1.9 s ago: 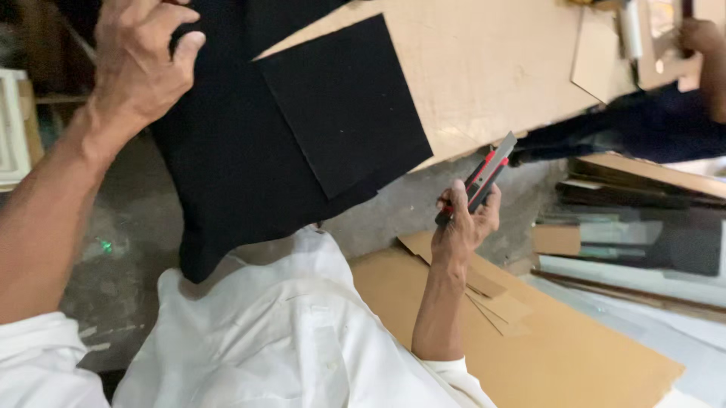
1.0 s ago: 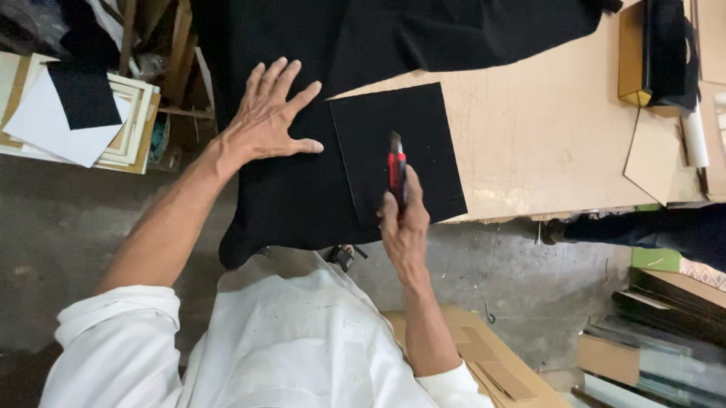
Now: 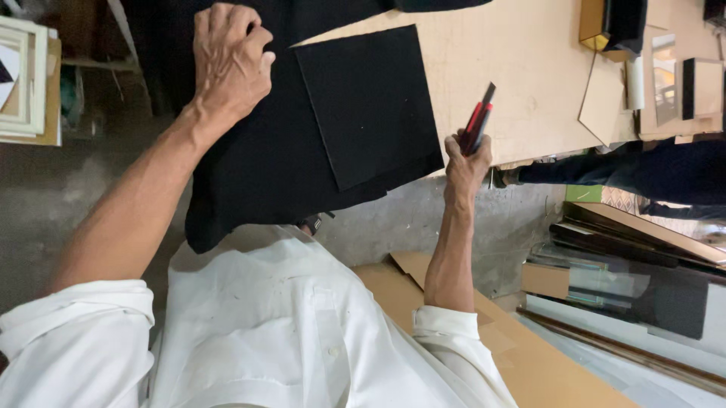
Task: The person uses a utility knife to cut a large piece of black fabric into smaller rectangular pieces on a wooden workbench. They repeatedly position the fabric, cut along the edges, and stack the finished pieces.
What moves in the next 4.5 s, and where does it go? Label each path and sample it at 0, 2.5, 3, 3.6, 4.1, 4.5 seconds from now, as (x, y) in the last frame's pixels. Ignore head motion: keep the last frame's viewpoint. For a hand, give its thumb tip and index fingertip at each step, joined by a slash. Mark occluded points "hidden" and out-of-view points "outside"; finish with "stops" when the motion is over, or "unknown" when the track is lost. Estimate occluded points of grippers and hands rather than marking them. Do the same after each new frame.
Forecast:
red and black utility knife: (478, 122) (461, 10) (442, 159) (419, 160) (429, 155) (441, 134)
large black fabric sheet: (255, 68) hidden (179, 64) (168, 48) outside outside
black fabric square panel: (368, 104) hidden (356, 91) (352, 90) (348, 92) (357, 88)
right hand: (449, 136)/(463, 133) (444, 32)/(452, 29) (425, 172)/(434, 173) (411, 174)/(425, 180) (421, 168)/(432, 170) (431, 153)/(443, 154)

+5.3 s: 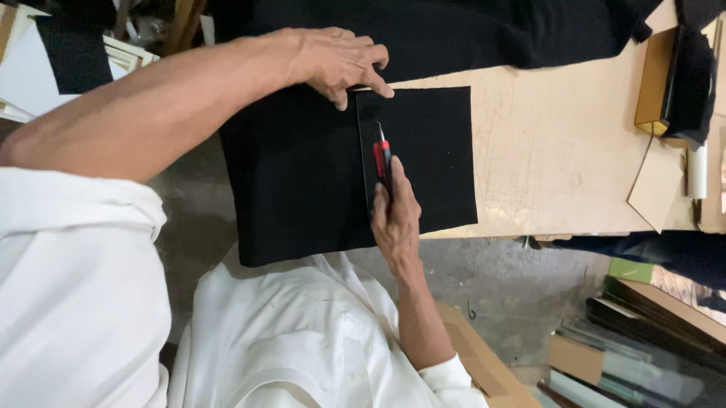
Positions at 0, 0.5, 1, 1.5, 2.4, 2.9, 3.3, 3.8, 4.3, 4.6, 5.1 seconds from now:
red and black utility knife: (382, 161) (365, 127) (361, 124) (357, 125) (365, 197) (391, 339) (489, 298) (485, 199) (517, 197) (540, 193) (542, 177)
large black fabric sheet: (312, 96) (312, 96) (312, 96) (312, 96) (312, 96) (312, 96) (312, 96) (316, 52) (315, 42) (276, 76) (271, 129)
black fabric square panel: (417, 153) (417, 153) (417, 153) (417, 153) (417, 153) (417, 153) (417, 153) (420, 155) (450, 165) (462, 172) (458, 166)
left hand: (340, 107)/(385, 96) (344, 105)/(381, 105) (342, 103)/(381, 104) (338, 101)/(376, 103) (344, 116)/(385, 113) (355, 148)/(388, 141) unknown
right hand: (385, 188)/(399, 157) (367, 161)/(377, 120) (363, 158)/(373, 118) (362, 162)/(367, 117) (370, 234)/(375, 196) (396, 355)/(395, 325) (457, 307)/(469, 306) (469, 215)/(478, 215) (500, 217)/(510, 209) (527, 208)/(537, 211) (522, 195)/(522, 189)

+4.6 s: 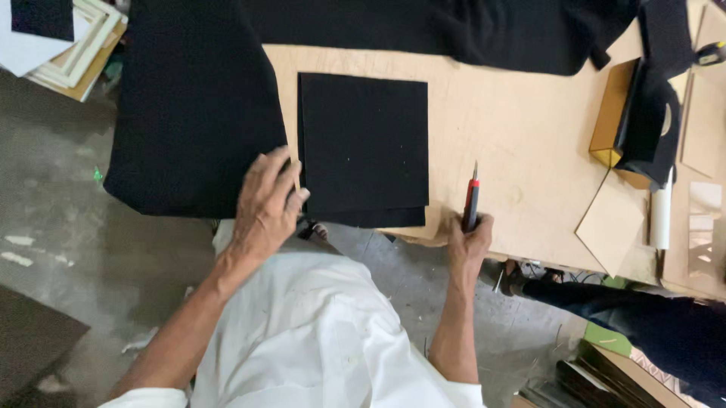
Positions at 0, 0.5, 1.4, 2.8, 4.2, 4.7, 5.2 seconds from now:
red and black utility knife: (471, 201) (460, 171) (399, 180) (492, 150) (519, 164) (442, 199) (483, 137)
large black fabric sheet: (227, 45) (214, 109) (210, 111) (288, 6) (187, 155) (187, 155) (196, 106)
left hand: (307, 191)/(296, 162) (273, 205)/(277, 201) (238, 227)/(242, 234) (304, 72)/(304, 60) unknown
right hand: (455, 215)/(466, 221) (437, 188)/(440, 184) (393, 202)/(395, 193) (457, 128)/(464, 114) (503, 181)/(505, 174) (442, 216)/(441, 202) (451, 154)/(468, 147)

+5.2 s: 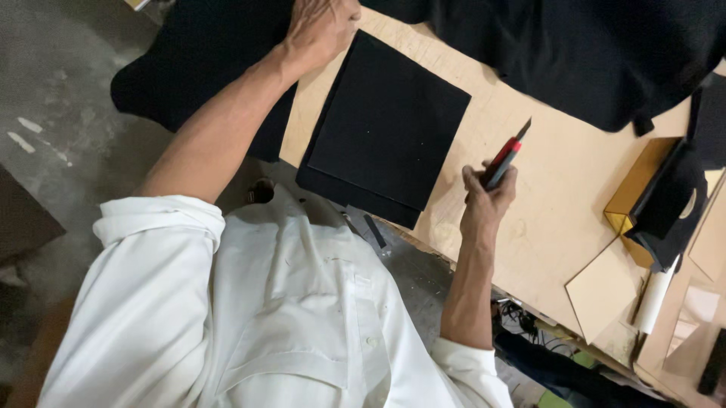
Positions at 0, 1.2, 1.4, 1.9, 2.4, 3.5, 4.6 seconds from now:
red and black utility knife: (503, 161) (462, 95) (466, 92) (531, 102) (460, 170) (478, 186) (408, 196)
large black fabric sheet: (238, 28) outside outside outside (206, 30) stops
left hand: (356, 9)/(356, 14) (341, 35)/(347, 29) (340, 25)/(346, 25) (338, 25)/(349, 11) (323, 79)/(316, 68) (318, 105)/(312, 79) (345, 110)/(364, 104)
right hand: (466, 168)/(485, 166) (476, 108)/(481, 94) (477, 105)/(482, 93) (502, 121)/(512, 119) (432, 184)/(440, 178) (444, 190)/(454, 178) (406, 218)/(409, 198)

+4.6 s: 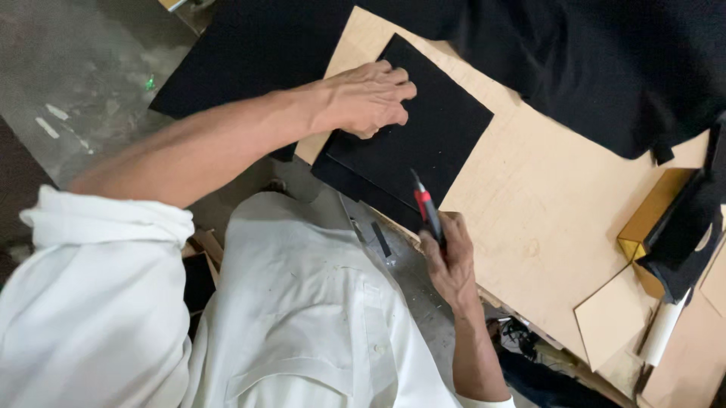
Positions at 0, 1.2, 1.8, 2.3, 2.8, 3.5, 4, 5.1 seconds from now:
red and black utility knife: (428, 212) (351, 176) (349, 177) (365, 188) (400, 208) (458, 246) (531, 214) (525, 211)
narrow black fabric strip: hidden hidden hidden hidden hidden (371, 200) (371, 200) (355, 210)
left hand: (372, 126)/(391, 121) (326, 179)/(369, 132) (318, 179)/(366, 131) (315, 177)/(363, 132) (317, 175)/(363, 130) (310, 169)/(361, 129) (330, 194)/(342, 181) (327, 183)/(316, 197)
right hand: (425, 233)/(428, 214) (373, 199)/(363, 167) (379, 208)/(364, 171) (394, 213)/(382, 183) (426, 231)/(415, 204) (484, 271)/(474, 242) (525, 234)/(542, 215) (520, 224)/(526, 217)

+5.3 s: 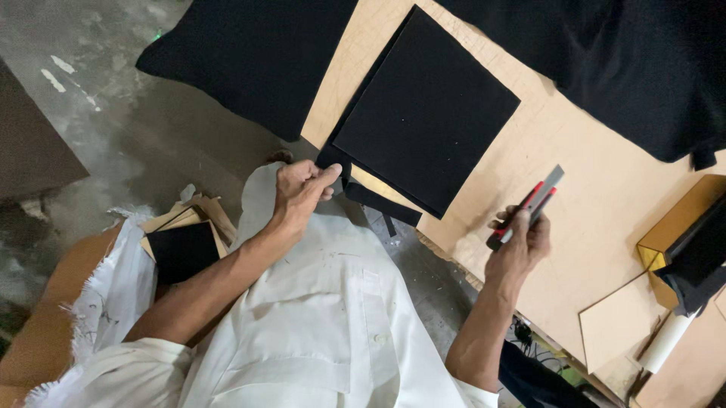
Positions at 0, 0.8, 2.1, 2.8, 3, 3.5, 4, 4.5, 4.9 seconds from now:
red and black utility knife: (529, 207) (386, 176) (435, 115) (432, 132) (457, 130) (453, 176) (456, 199) (377, 164) (381, 152)
large black fabric sheet: (272, 45) (272, 45) (272, 45) (272, 45) (272, 45) outside outside outside outside
narrow black fabric strip: (363, 195) (356, 182) (337, 165) (311, 145) (312, 145) (313, 145) (313, 145) (313, 145) (323, 136)
left hand: (335, 169)/(326, 184) (343, 165)/(325, 150) (336, 170)/(325, 149) (319, 158)/(302, 135) (333, 116)/(330, 103) outside (400, 6)/outside (369, 66)/(381, 52) (334, 137)/(321, 131)
right hand: (524, 214)/(523, 205) (402, 194)/(398, 170) (433, 134)/(441, 114) (428, 156)/(439, 132) (448, 151)/(456, 129) (447, 197)/(455, 177) (445, 218)/(459, 200) (395, 194)/(394, 158) (396, 181)/(395, 143)

